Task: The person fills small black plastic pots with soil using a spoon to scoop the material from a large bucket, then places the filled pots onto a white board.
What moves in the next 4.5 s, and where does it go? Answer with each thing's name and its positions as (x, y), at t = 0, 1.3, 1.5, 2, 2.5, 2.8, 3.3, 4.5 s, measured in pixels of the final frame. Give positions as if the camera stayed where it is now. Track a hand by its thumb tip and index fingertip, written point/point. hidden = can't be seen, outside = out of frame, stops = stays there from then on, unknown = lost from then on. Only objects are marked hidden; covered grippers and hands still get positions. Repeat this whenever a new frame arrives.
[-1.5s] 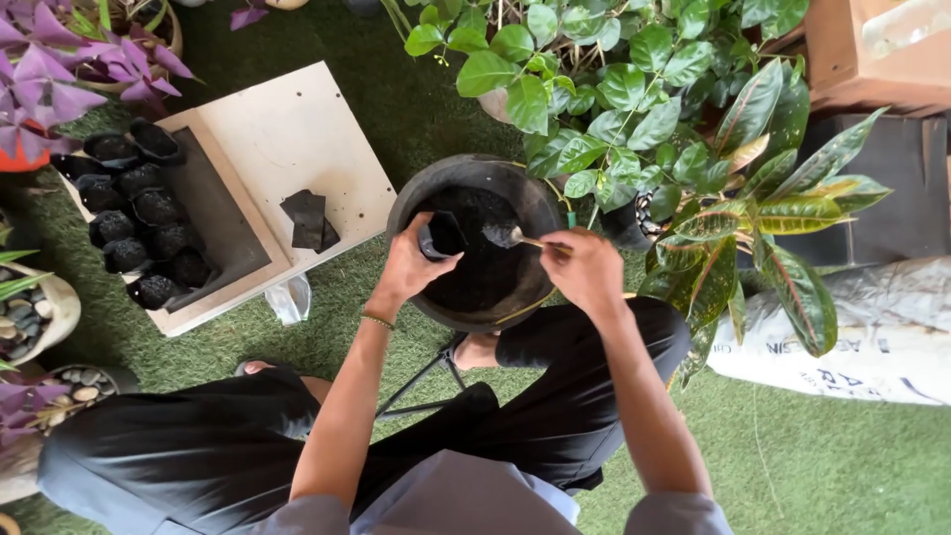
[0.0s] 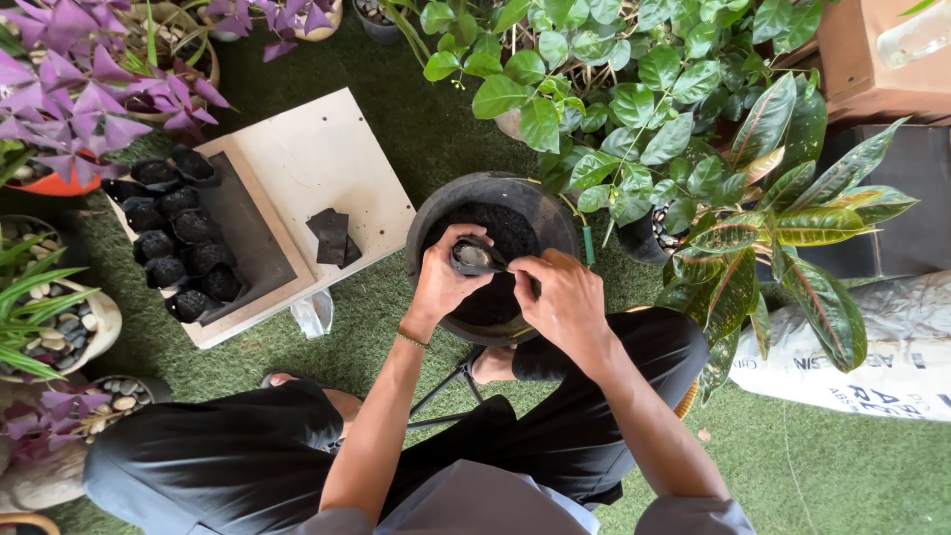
small black plastic pot: (473, 257) (484, 269) (484, 271) (474, 262) (441, 247) (432, 251) (455, 250) (498, 250)
metal spoon: (495, 265) (513, 270) (507, 277) (516, 256) (495, 255) (503, 252) (520, 247) (530, 244)
left hand: (492, 271)/(487, 231) (512, 287)/(506, 246) (505, 286)/(498, 247) (491, 284)/(482, 232) (469, 262)/(449, 222) (458, 266)/(436, 223) (480, 270)/(462, 222) (521, 273)/(510, 228)
right hand: (522, 275)/(515, 275) (539, 281)/(533, 278) (532, 284)/(527, 281) (550, 275)/(538, 273) (510, 265)/(505, 260) (473, 285)/(471, 281) (535, 254)/(529, 252) (559, 258)/(546, 256)

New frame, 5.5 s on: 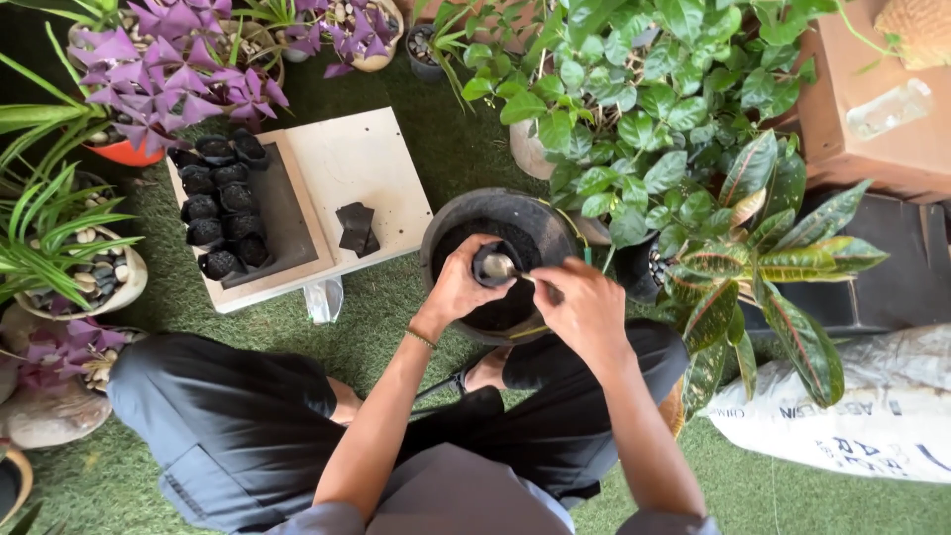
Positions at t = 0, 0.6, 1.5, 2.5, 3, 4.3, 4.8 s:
small black plastic pot: (493, 266) (485, 276) (490, 277) (485, 267) (455, 249) (500, 256) (508, 253)
metal spoon: (517, 273) (507, 284) (512, 284) (517, 270) (518, 253) (567, 252) (539, 241)
left hand: (512, 286)/(502, 241) (507, 298)/(499, 256) (512, 296)/(508, 251) (508, 289)/(501, 246) (474, 268)/(466, 232) (518, 277)/(508, 238) (528, 272)/(517, 235)
right hand: (537, 281)/(533, 282) (529, 295)/(524, 292) (536, 292)/(532, 292) (539, 283)/(535, 282) (531, 269)/(526, 265) (591, 264)/(587, 260) (564, 261)/(554, 255)

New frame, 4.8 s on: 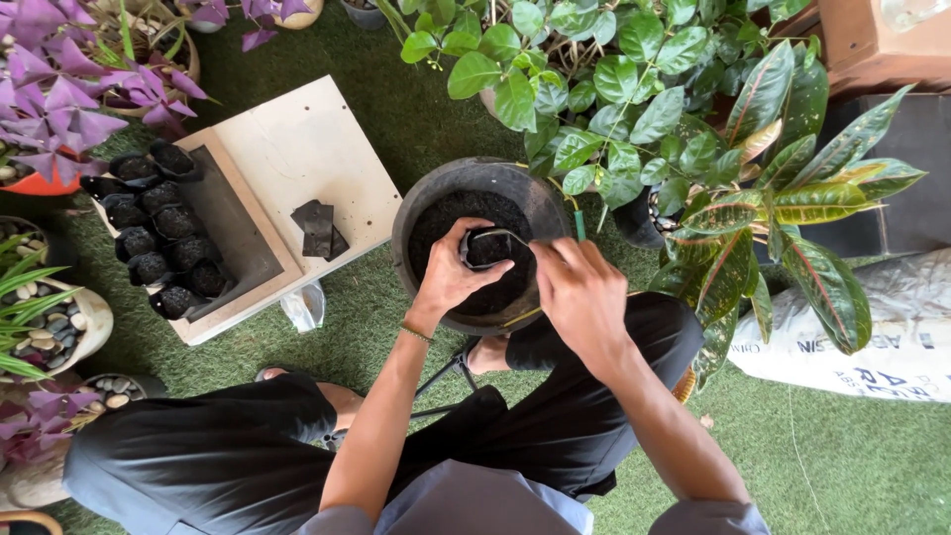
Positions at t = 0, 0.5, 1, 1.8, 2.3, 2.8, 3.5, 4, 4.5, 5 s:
small black plastic pot: (484, 250) (482, 254) (478, 258) (474, 270) (475, 269) (480, 272) (423, 257) (441, 245) (449, 246) (469, 246)
metal spoon: (516, 238) (517, 262) (505, 264) (501, 275) (498, 280) (511, 275) (498, 226) (506, 234) (515, 242) (536, 238)
left hand: (510, 268)/(492, 226) (506, 269)/(493, 226) (498, 275)/(484, 233) (498, 287)/(490, 242) (494, 281)/(486, 239) (499, 292)/(493, 248) (448, 276)/(430, 236) (462, 262)/(447, 223) (472, 263)/(455, 224) (488, 267)/(469, 231)
right hand: (547, 258)/(535, 252) (545, 276)/(537, 272) (531, 280)/(521, 277) (529, 285)/(522, 287) (525, 290)/(518, 290) (538, 285)/(529, 282) (515, 235)/(509, 236) (473, 279)/(472, 273) (532, 251)/(527, 250) (564, 250)/(557, 246)

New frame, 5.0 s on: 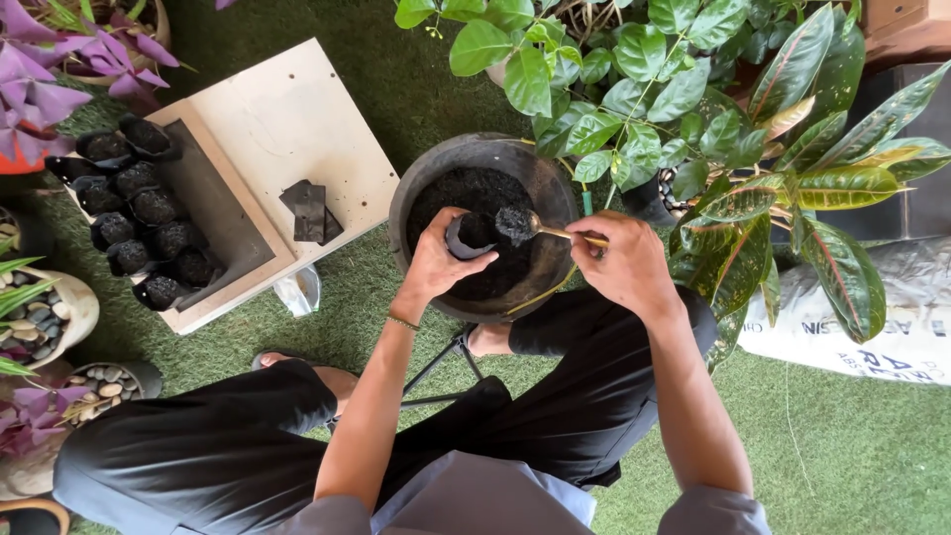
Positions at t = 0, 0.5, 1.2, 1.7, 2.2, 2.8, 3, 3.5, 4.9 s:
small black plastic pot: (471, 235) (479, 240) (479, 245) (474, 244) (461, 243) (442, 237) (428, 232) (449, 231) (465, 237)
metal spoon: (544, 229) (513, 228) (509, 248) (506, 250) (502, 249) (477, 256) (474, 264) (520, 229) (497, 244)
left hand: (491, 258)/(471, 219) (501, 258)/(482, 215) (503, 263)/(494, 217) (493, 263)/(485, 217) (483, 255)/(475, 215) (468, 256)/(446, 209) (458, 250)/(434, 206) (479, 247)/(458, 204) (485, 257)/(476, 213)
right hand: (574, 243)/(567, 238) (545, 249)/(534, 243) (538, 255)/(530, 258) (527, 256)/(525, 257) (528, 259)/(521, 262) (492, 256)/(487, 254) (476, 263)/(472, 262) (537, 236)/(528, 234) (521, 255)/(518, 253)

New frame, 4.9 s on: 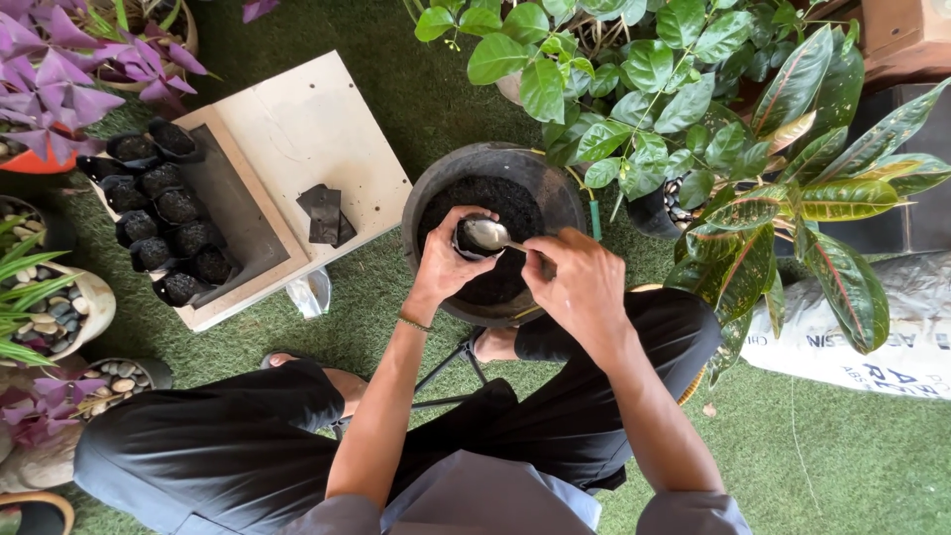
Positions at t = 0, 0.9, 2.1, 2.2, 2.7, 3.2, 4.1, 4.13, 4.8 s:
small black plastic pot: (477, 238) (469, 243) (482, 249) (482, 248) (487, 267) (473, 249) (428, 234) (429, 233) (448, 237)
metal spoon: (508, 244) (497, 252) (509, 263) (509, 263) (518, 282) (538, 243) (493, 263) (495, 259) (544, 233)
left hand: (496, 258)/(488, 215) (485, 262)/(480, 219) (495, 268)/(491, 224) (493, 269)/(489, 223) (506, 291)/(499, 235) (499, 272)/(481, 229) (452, 250)/(432, 205) (452, 249)/(433, 204) (473, 258)/(455, 213)
right hand: (532, 255)/(529, 253) (519, 267)/(512, 263) (530, 275)/(526, 271) (532, 275)/(528, 272) (537, 290)/(534, 287) (565, 268)/(554, 265) (497, 269)/(497, 271) (502, 267)/(501, 268) (569, 247)/(555, 243)

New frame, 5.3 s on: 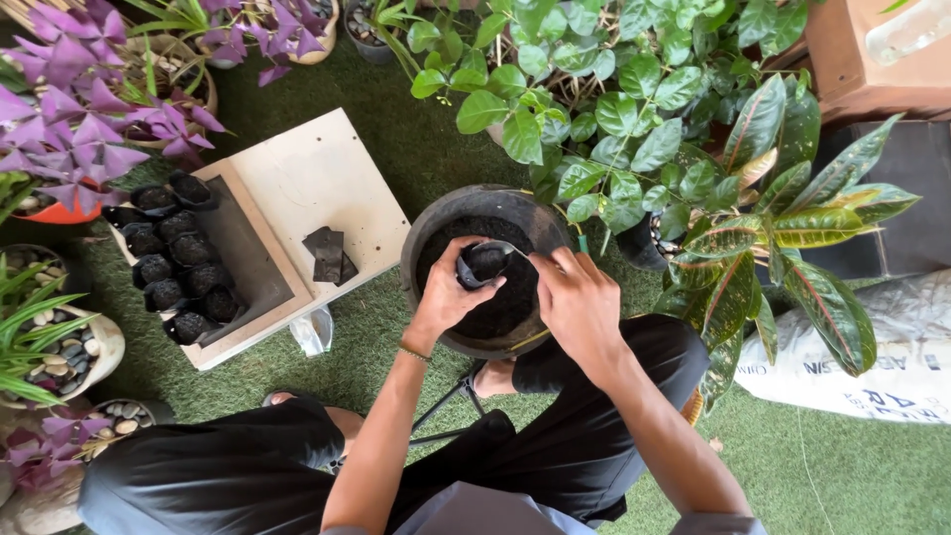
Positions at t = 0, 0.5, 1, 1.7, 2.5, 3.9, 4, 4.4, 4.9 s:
small black plastic pot: (481, 265) (476, 267) (470, 274) (477, 279) (478, 282) (478, 258) (494, 259) (544, 251) (531, 261)
metal spoon: (516, 250) (503, 270) (494, 279) (509, 283) (498, 291) (510, 302) stops
left hand: (504, 284)/(486, 240) (500, 285)/(489, 240) (489, 289)/(481, 248) (493, 300)/(480, 246) (494, 302)/(492, 255) (497, 278)/(479, 235) (510, 281)/(491, 243) (472, 268)/(464, 272) (489, 259)/(489, 253)
right hand: (547, 271)/(533, 265) (535, 276)/(524, 277) (524, 288)/(511, 289) (538, 289)/(528, 288) (526, 299)/(516, 297) (498, 281)/(508, 235) (481, 292)/(504, 232) (528, 270)/(550, 238) (509, 280)/(544, 232)

